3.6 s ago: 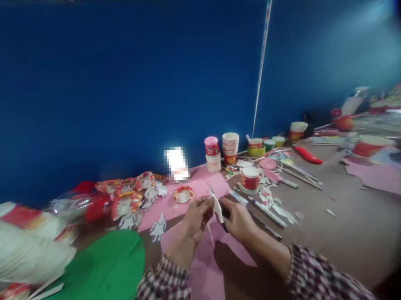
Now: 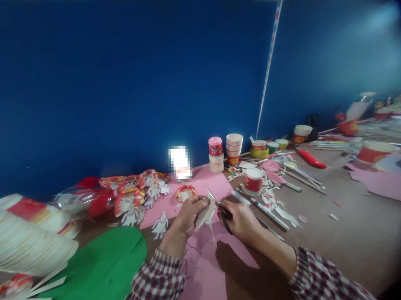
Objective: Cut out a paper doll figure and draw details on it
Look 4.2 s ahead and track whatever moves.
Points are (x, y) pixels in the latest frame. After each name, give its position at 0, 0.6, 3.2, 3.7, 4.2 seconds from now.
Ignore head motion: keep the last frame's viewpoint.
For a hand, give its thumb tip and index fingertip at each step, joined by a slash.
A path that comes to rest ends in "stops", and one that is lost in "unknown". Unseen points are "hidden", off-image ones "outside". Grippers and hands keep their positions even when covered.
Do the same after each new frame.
black-handled scissors: (219, 206) (219, 206) (233, 199) (232, 198) (229, 200)
white paper cup piece: (206, 213) (204, 212) (215, 203) (210, 205) (210, 207)
right hand: (223, 214)/(222, 216) (223, 214)/(223, 217) (222, 201)/(223, 201) (221, 202)/(223, 198) (218, 208)/(221, 202)

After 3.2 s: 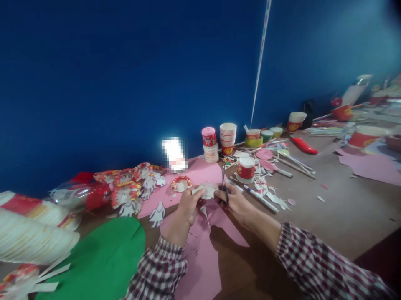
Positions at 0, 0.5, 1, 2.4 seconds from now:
black-handled scissors: (225, 187) (225, 186) (221, 188) (211, 198)
white paper cup piece: (207, 192) (203, 193) (204, 195) (189, 182)
right hand: (214, 189)/(216, 189) (213, 190)/(216, 187) (210, 196)/(214, 190) (203, 207)/(206, 204)

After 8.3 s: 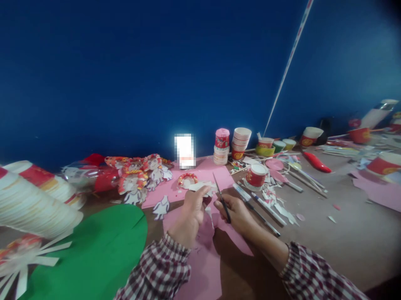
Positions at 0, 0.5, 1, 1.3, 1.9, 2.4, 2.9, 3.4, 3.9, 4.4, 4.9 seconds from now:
white paper cup piece: hidden (202, 180) (194, 178) (194, 176) (203, 178) (204, 179) stops
right hand: (214, 201)/(218, 209) (214, 201)/(217, 206) (214, 211)/(221, 211) (214, 212)/(220, 213) (212, 212)/(220, 215) (212, 212)/(220, 217) (212, 213)/(220, 217) (213, 213)/(221, 217) (213, 212)/(220, 216) (214, 205)/(219, 210) (214, 205)/(219, 209)

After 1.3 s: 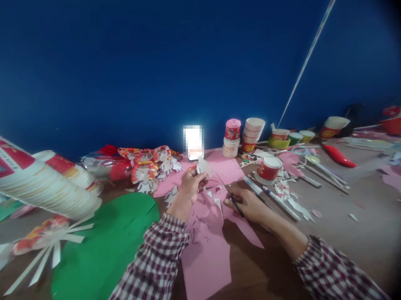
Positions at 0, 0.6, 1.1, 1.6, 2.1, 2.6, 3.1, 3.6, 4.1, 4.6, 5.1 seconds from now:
white paper cup piece: (204, 167) (212, 170) (213, 171) stops
left hand: (208, 174)/(204, 173) (216, 178)/(212, 176) (217, 178)/(213, 178) (217, 179)/(215, 178) (217, 178)/(214, 178) (216, 178)/(214, 177) (221, 180)/(214, 177) stops
right hand: (223, 203)/(230, 205) (222, 203)/(229, 207) (222, 204)/(229, 209) (222, 204)/(229, 209) (223, 204)/(231, 208) (223, 204)/(230, 208) (224, 197)/(229, 202) stops

